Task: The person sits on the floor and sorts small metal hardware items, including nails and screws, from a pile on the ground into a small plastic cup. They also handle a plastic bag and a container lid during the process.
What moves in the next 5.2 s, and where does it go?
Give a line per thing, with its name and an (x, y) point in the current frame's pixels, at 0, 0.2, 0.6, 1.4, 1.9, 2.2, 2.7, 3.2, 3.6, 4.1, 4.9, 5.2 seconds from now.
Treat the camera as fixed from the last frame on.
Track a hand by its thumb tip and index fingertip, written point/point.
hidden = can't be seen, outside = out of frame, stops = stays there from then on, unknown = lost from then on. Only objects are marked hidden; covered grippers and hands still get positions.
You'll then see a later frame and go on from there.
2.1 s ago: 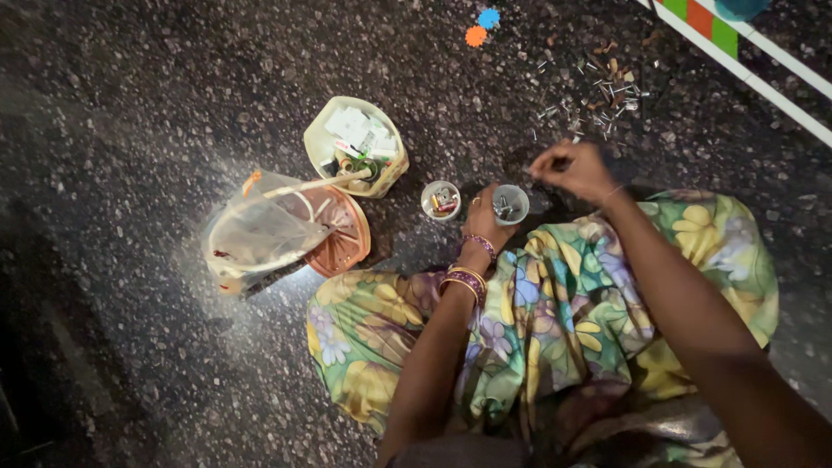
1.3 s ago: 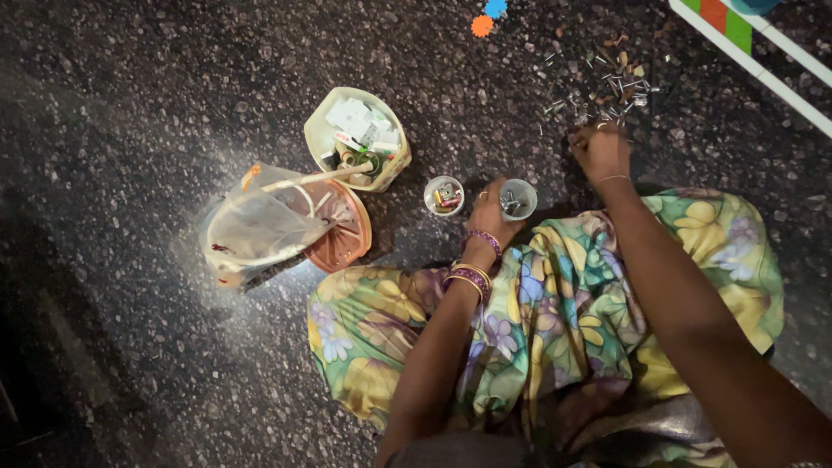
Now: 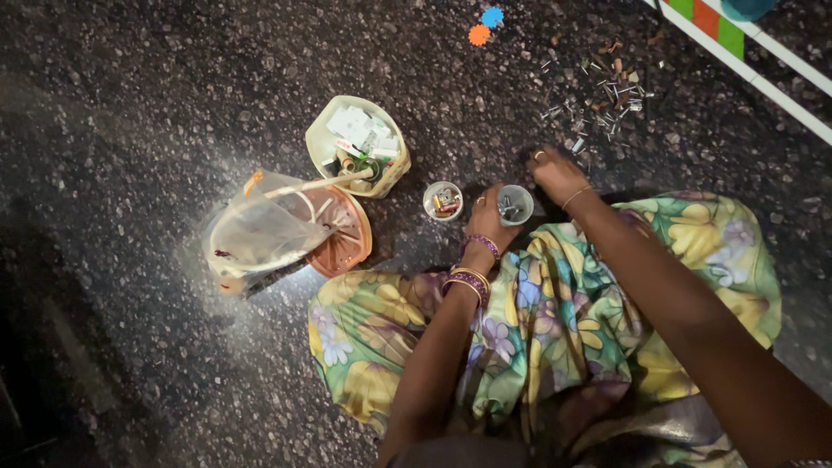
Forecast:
right hand: (541, 173)/(534, 168) (539, 167)/(533, 160) (545, 152)/(544, 144) (556, 155)/(557, 152) (583, 157)/(589, 150) (574, 168)/(567, 166) (518, 198)/(512, 184) (621, 145)/(620, 139) (592, 164)/(594, 163) (523, 183)/(522, 176) (597, 142)/(605, 140) (536, 184)/(534, 178)

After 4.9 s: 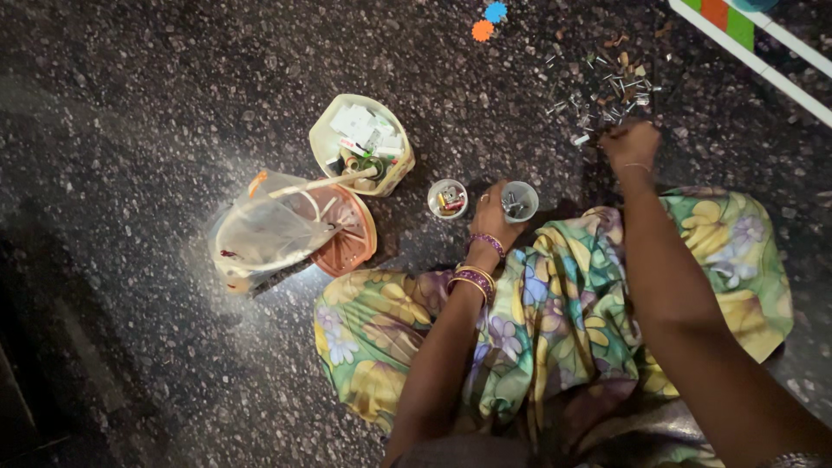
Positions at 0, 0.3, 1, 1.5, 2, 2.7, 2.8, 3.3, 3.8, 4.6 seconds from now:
right hand: (603, 136)/(610, 133) (539, 180)/(538, 174) (596, 129)/(599, 125) (558, 153)/(556, 151) (579, 130)/(580, 120) (561, 145)/(557, 145) (558, 150)/(553, 149) (508, 189)/(507, 176) (570, 144)/(572, 119) (560, 146)/(559, 141)

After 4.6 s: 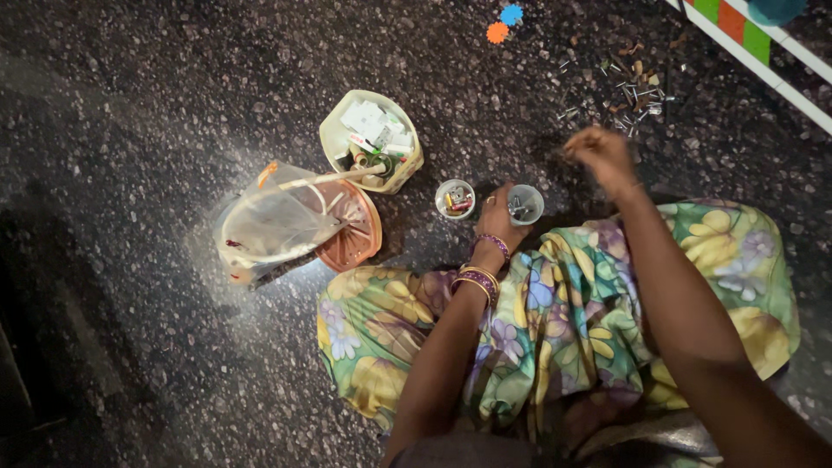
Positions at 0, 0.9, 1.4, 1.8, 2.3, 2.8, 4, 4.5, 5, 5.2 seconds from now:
right hand: (572, 152)/(570, 147) (583, 153)/(587, 146) (586, 155)/(591, 141) (566, 167)/(569, 163) (531, 190)/(524, 179) (599, 155)/(593, 143) (583, 156)/(575, 150) (528, 195)/(528, 186) (554, 157)/(558, 122) (557, 155)/(554, 125)

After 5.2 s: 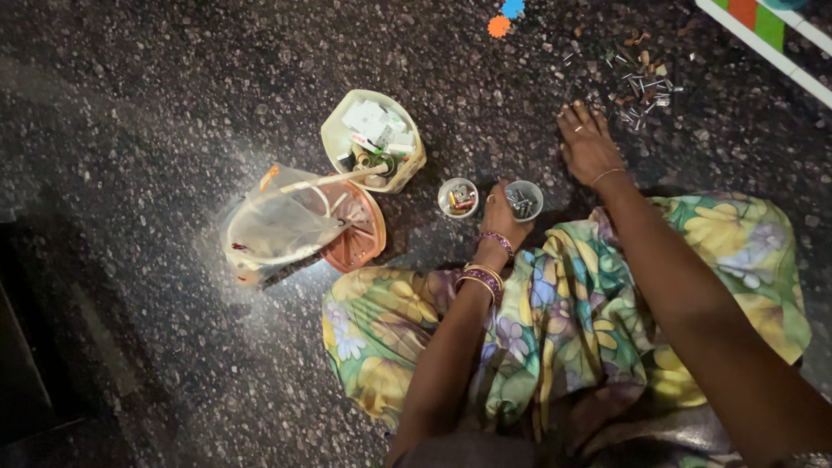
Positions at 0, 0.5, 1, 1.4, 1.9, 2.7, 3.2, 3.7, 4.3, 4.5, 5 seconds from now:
right hand: (563, 148)/(559, 118) (550, 163)/(546, 156) (556, 145)/(555, 133) (577, 150)/(574, 142) (554, 166)/(553, 157) (557, 147)/(568, 112) (566, 155)/(557, 146) (564, 159)/(558, 154) (525, 174)/(525, 166) (585, 141)/(586, 125) (573, 148)/(570, 140)

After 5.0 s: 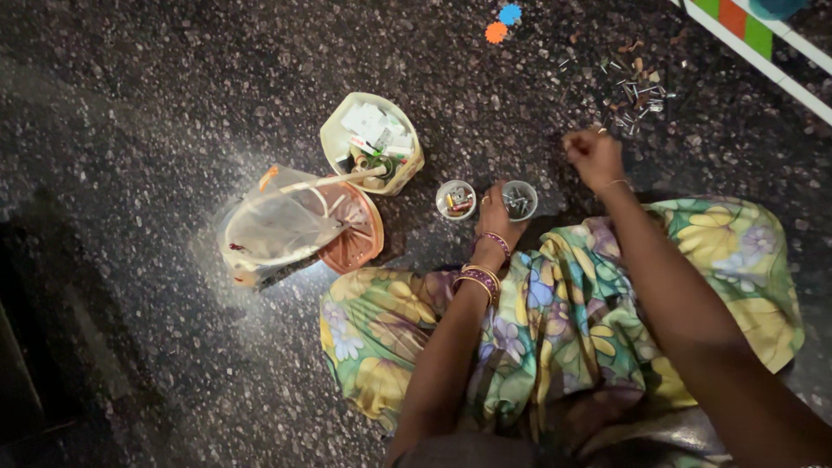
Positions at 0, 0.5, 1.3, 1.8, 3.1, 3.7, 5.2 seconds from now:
pile of loose nails and screws: (634, 91) (634, 91) (634, 91) (634, 91) (634, 91) (634, 91) (617, 97)
left hand: (528, 220)/(504, 182) (527, 225)/(510, 196) (529, 222)/(499, 178) (525, 218)/(499, 179) (526, 229)/(503, 197) (526, 231)/(503, 195) (533, 243)/(501, 202)
right hand: (567, 149)/(564, 141) (462, 191)/(450, 177) (561, 143)/(553, 133) (524, 177)/(518, 167) (602, 111)/(604, 101) (603, 107)/(595, 97) (573, 83)/(563, 49)

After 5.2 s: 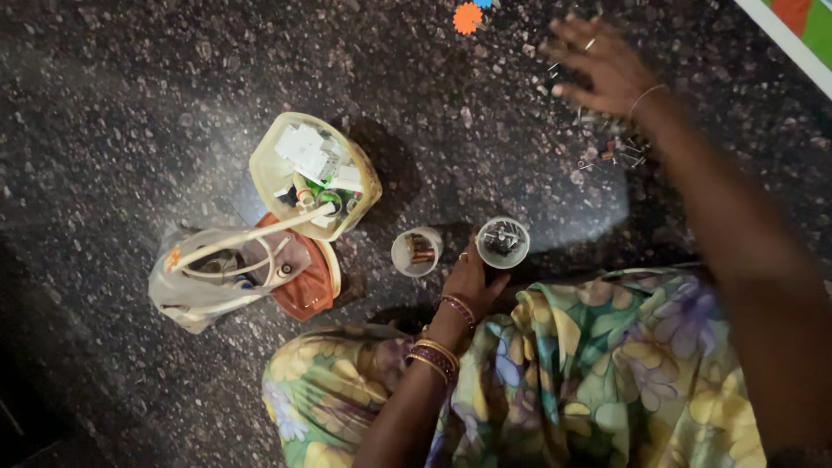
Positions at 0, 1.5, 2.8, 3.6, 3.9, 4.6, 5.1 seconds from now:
pile of loose nails and screws: (607, 114) (561, 190) stops
left hand: (506, 278)/(471, 230) (507, 276)/(502, 257) (508, 271)/(506, 259) (512, 272)/(512, 247) (512, 270)/(513, 246) (513, 259)/(517, 254) (515, 285)/(518, 280)
right hand: (555, 92)/(543, 45) (611, 238)/(644, 215) (581, 228)/(579, 218) (552, 216)/(548, 209) (561, 193)/(563, 191) (490, 180)/(485, 172) (594, 139)/(593, 126)

